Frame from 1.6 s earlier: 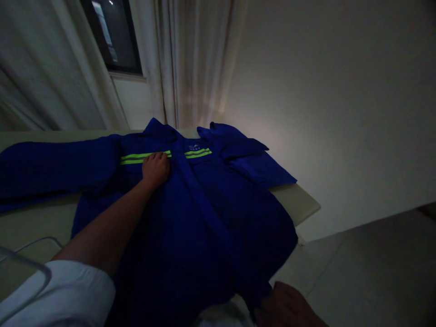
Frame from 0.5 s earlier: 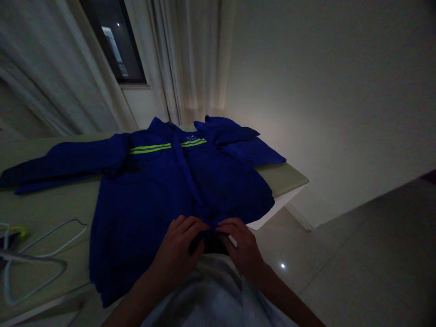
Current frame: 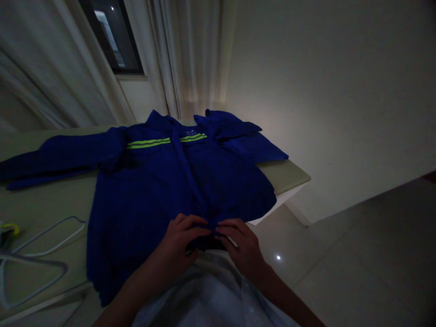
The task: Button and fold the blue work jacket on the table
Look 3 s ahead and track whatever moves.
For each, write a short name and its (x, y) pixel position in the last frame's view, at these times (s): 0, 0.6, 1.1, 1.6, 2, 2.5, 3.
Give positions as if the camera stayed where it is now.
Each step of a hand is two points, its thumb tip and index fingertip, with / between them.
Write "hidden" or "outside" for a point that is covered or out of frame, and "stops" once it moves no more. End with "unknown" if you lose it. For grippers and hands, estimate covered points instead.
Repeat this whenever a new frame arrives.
left hand: (188, 245)/(211, 234) (203, 231)/(208, 230) (200, 231)/(208, 233) (200, 238)/(210, 237) (199, 237)/(209, 232) (203, 239)/(211, 236) (202, 240)/(211, 238)
right hand: (221, 234)/(216, 231) (221, 233)/(216, 227) (218, 233)/(213, 227) (217, 233)/(207, 227) (216, 232)/(211, 227) (216, 236)/(214, 233) (215, 238)/(213, 234)

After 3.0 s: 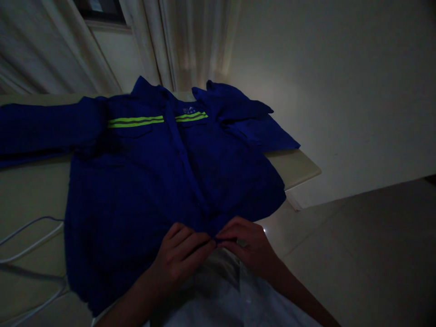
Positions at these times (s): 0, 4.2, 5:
blue work jacket with green stripes: (174, 174) (181, 174) (160, 162)
right hand: (219, 245)/(217, 240) (160, 119)/(164, 110) (156, 144)/(157, 135)

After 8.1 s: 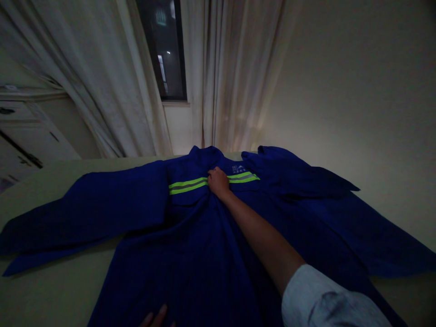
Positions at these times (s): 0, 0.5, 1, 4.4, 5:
blue work jacket with green stripes: (221, 241) (214, 243) (210, 251) (231, 236) (231, 244)
right hand: (211, 176)/(208, 175) (204, 178)/(203, 180) (204, 170)/(201, 167) (272, 171)/(255, 170) (258, 179)/(260, 167)

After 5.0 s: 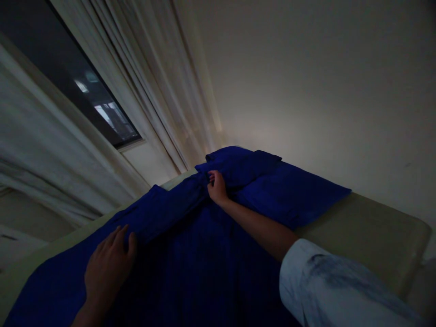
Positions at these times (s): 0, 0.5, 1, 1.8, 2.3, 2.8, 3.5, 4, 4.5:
blue work jacket with green stripes: (198, 259) (205, 252) (203, 260) (208, 256) (200, 266) (201, 262) (194, 266) (188, 271) (191, 279)
left hand: (134, 236)/(126, 227) (136, 249)/(131, 238) (132, 249)/(126, 243) (131, 248)/(127, 242) (126, 248)/(116, 241) (137, 244)/(139, 227) unknown
right hand: (208, 187)/(206, 175) (256, 157)/(273, 156) (262, 157)/(276, 160) (258, 159)/(275, 151) (178, 231)/(161, 238) (187, 227)/(175, 211) (188, 223)/(183, 201) (193, 215)/(181, 198) (222, 197)/(214, 191)

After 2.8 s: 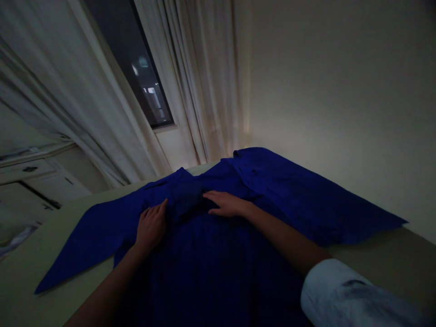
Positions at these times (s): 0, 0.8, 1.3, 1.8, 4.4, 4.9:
blue work jacket with green stripes: (218, 245) (212, 247) (208, 249) (208, 256) (169, 254) (190, 304)
right hand: (211, 211)/(202, 194) (211, 208)/(209, 187) (217, 202)/(208, 184) (246, 193)/(238, 186) (264, 246)/(242, 233) (279, 274)/(285, 245)

